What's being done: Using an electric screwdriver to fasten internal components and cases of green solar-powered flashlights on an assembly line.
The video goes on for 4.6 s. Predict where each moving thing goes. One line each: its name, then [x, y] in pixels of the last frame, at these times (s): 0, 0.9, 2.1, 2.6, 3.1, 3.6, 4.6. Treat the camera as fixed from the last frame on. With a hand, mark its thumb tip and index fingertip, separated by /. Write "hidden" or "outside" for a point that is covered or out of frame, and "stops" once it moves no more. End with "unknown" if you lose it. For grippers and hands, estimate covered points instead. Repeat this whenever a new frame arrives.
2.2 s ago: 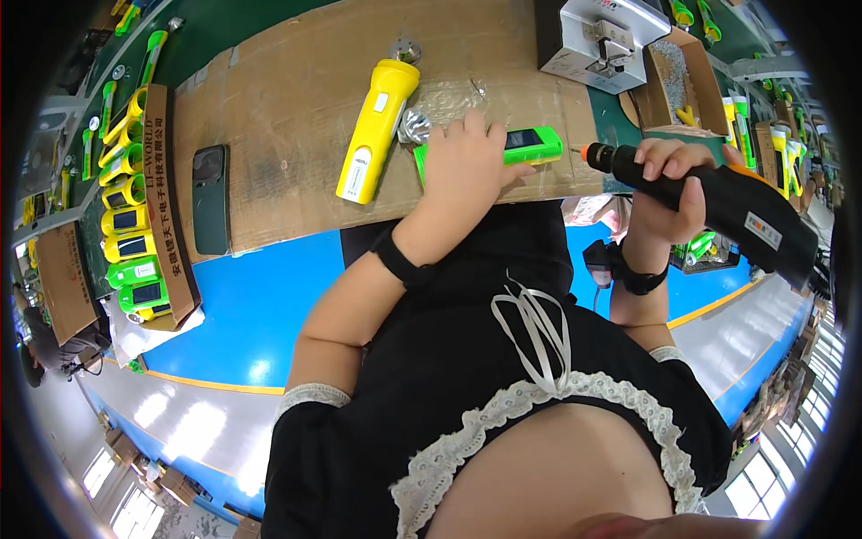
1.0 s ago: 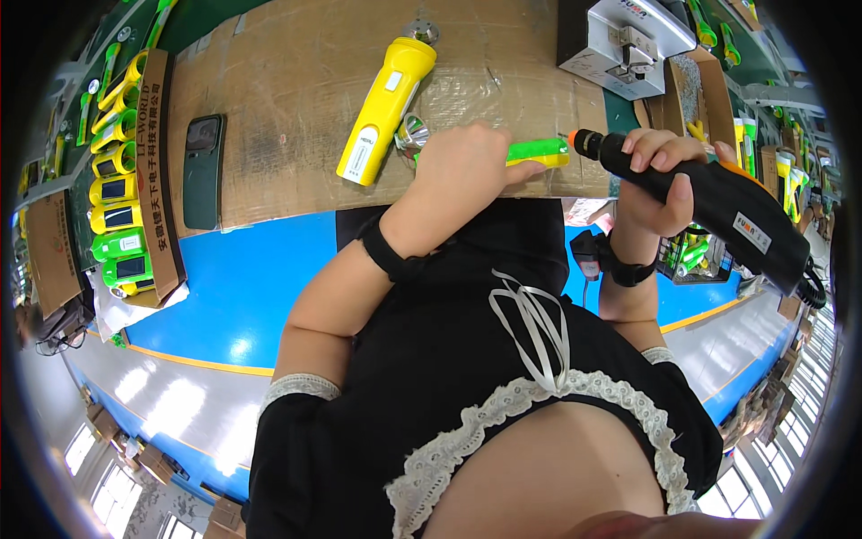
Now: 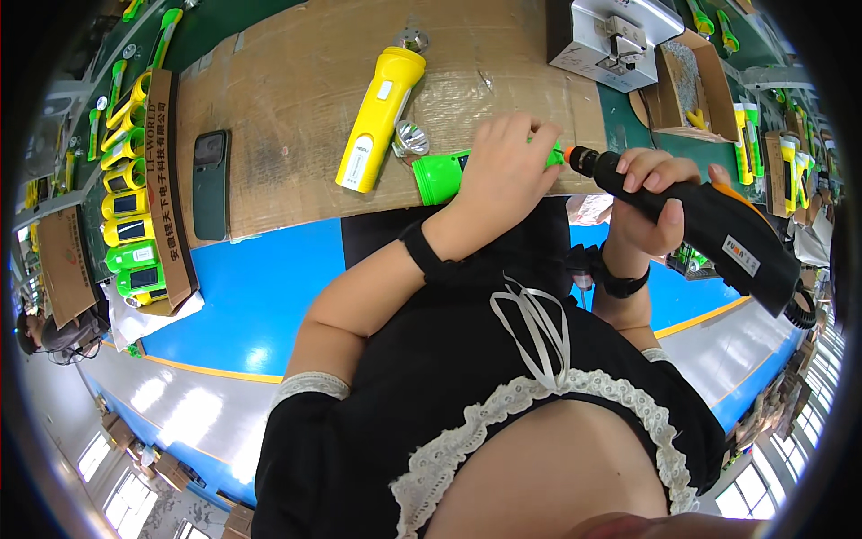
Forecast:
black and orange electric screwdriver: [694, 216] [760, 78] [697, 194] [767, 139] [735, 65] [730, 151] [776, 104]
green and yellow solar flashlight: [488, 168] [524, 128] [499, 159] [500, 157] [502, 162] [504, 159] [502, 153]
left hand: [553, 168]/[557, 137] outside [545, 184]/[536, 131] [538, 179]/[531, 135] [539, 182]/[534, 145] [540, 179]/[537, 141] [539, 180]/[532, 136]
right hand: [676, 213]/[720, 159] [709, 36]/[729, 25] [647, 172]/[687, 128] [757, 112]/[785, 78] [708, 45]/[706, 22] [672, 120]/[710, 83] unknown

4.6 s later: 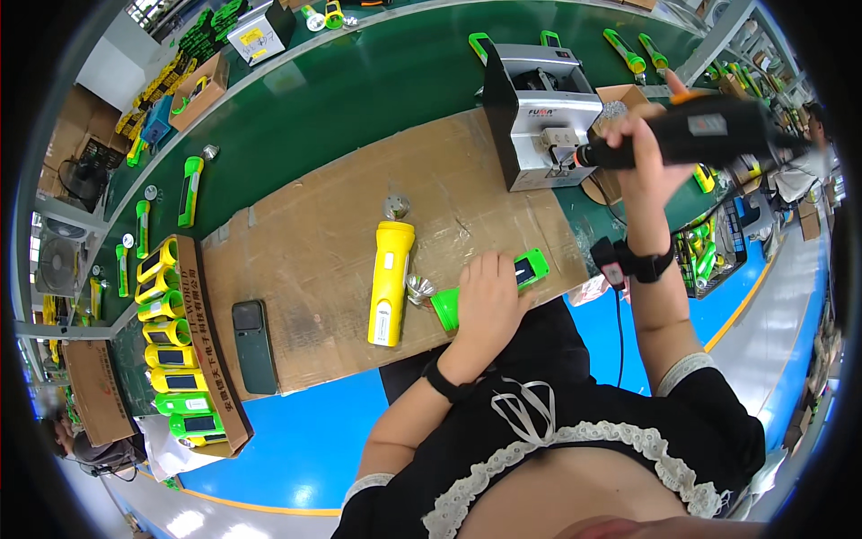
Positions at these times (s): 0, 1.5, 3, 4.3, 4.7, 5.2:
black and orange electric screwdriver: [684, 136] [583, 264] [602, 227] [612, 171] [565, 208] [528, 193]
green and yellow solar flashlight: [490, 287] [469, 289] [488, 291] [495, 288] [494, 287] [501, 281]
left hand: [527, 293]/[511, 261] [497, 292]/[480, 263] [493, 289]/[480, 259] [482, 299]/[469, 265] stops
right hand: [635, 120]/[661, 75] [515, 276]/[531, 229] [531, 244]/[552, 181] [533, 221]/[546, 150] [499, 249]/[508, 194] [478, 246]/[479, 206]

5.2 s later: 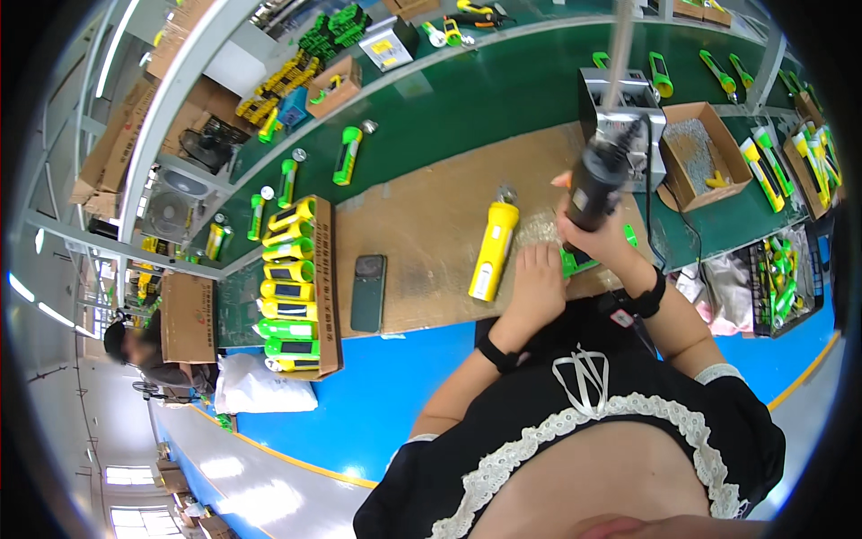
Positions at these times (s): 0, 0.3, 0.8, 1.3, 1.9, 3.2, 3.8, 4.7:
black and orange electric screwdriver: [597, 185] [708, 233] [712, 203] [695, 125] [696, 218] [663, 190] [645, 185] [674, 111]
green and yellow solar flashlight: [576, 257] [563, 246] [546, 95] stops
green and yellow solar flashlight: [493, 251] [493, 251] [493, 251] [493, 264] [553, 251] [550, 236] [550, 234] [554, 256]
left hand: [566, 281]/[556, 249] [556, 276]/[539, 258] [554, 145]/[532, 136] [498, 284]/[503, 259] [574, 267]/[559, 239] [581, 246]/[563, 224] [583, 245]/[564, 217] [601, 261]/[591, 235]
right hand: [558, 223]/[560, 193] [652, 267]/[662, 180] [666, 198]/[690, 157] [657, 120]/[679, 93] [654, 218]/[672, 169] [620, 193]/[638, 155] [606, 195]/[621, 157] [648, 112]/[656, 86]

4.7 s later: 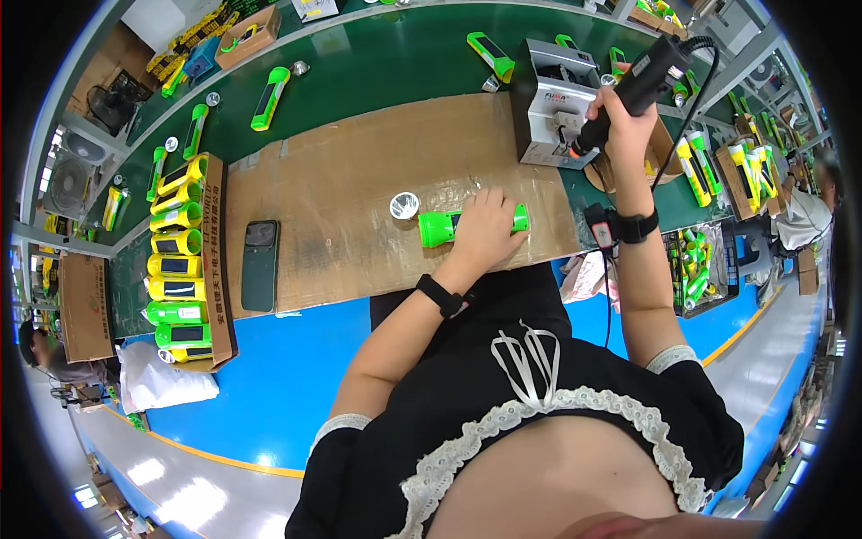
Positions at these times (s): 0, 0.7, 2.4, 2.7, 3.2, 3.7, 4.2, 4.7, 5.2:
black and orange electric screwdriver: [630, 94] [607, 157] [582, 205] [552, 192] [533, 188] [519, 186] [655, 109] [620, 100] [558, 168]
left hand: [523, 233]/[514, 205] [522, 233]/[517, 208] [470, 235]/[461, 206] [473, 234]/[462, 206] [475, 237]/[463, 209] [474, 233]/[460, 204] [474, 243]/[462, 215] stops
right hand: [603, 90]/[616, 68] [561, 160]/[582, 127] [525, 200]/[557, 148] [494, 194]/[526, 148] [482, 195]/[508, 153] [464, 199]/[490, 158] [625, 91]/[657, 73] [583, 104]/[597, 72] [497, 181]/[518, 135]

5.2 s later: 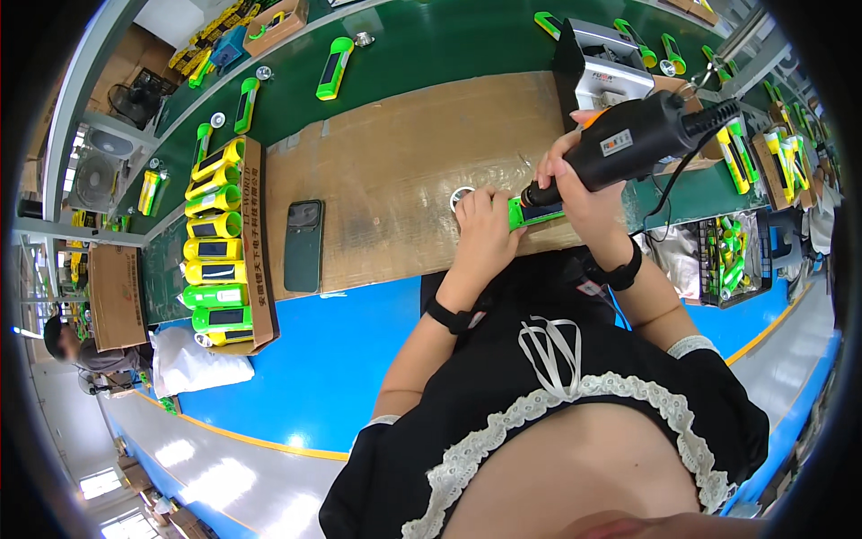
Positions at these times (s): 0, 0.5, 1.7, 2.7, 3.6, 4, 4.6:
black and orange electric screwdriver: [613, 148] [606, 145] [659, 183] [719, 202] [702, 174] [694, 101] [677, 113]
green and yellow solar flashlight: [520, 210] [520, 214] [562, 200] [539, 22] stops
green and yellow solar flashlight: [334, 67] [334, 67] [334, 67] [344, 73] [414, 114] [441, 252] [511, 217]
green and yellow solar flashlight: [246, 105] [246, 105] [246, 105] [246, 105] [386, 96] [437, 192] [430, 193]
left hand: [522, 228]/[510, 195] [524, 230]/[514, 196] [521, 235]/[528, 199] [374, 51]/[345, 41] [421, 122]/[396, 114] [445, 273]/[423, 243] [518, 231]/[503, 205]
right hand: [553, 160]/[573, 114] [549, 161]/[570, 116] [602, 200]/[618, 141] [686, 183]/[715, 166] [673, 163]/[697, 137] [659, 87]/[679, 66] [648, 107]/[658, 76]

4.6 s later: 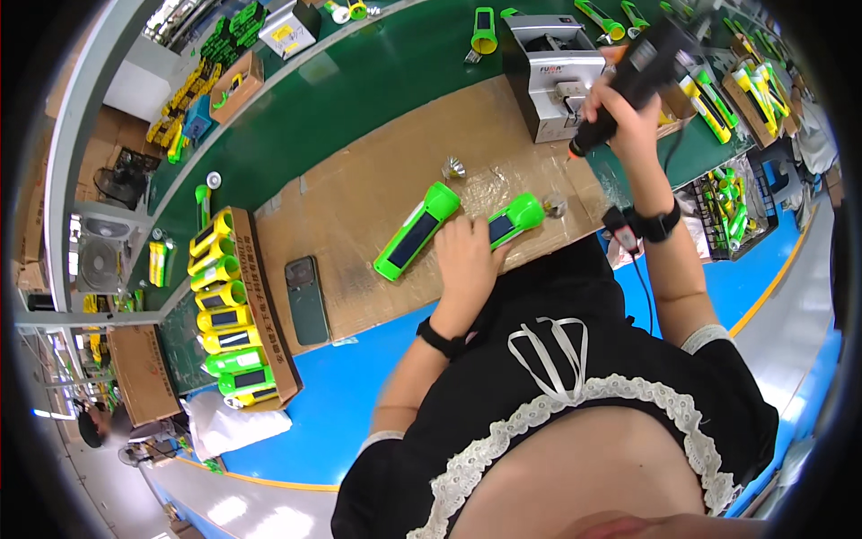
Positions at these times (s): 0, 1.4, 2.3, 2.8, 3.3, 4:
black and orange electric screwdriver: [630, 85] [649, 159] [654, 159] [646, 151] [645, 150] [628, 140]
green and yellow solar flashlight: [496, 230] [452, 229] [488, 231] [481, 230] [481, 233] [474, 238]
left hand: [503, 243]/[483, 222] [520, 245]/[511, 224] [548, 252]/[532, 221] stops
right hand: [599, 89]/[602, 52] [603, 168]/[615, 112] [613, 180]/[613, 120] [613, 183]/[602, 124] [616, 184]/[600, 126] [591, 166]/[588, 125]

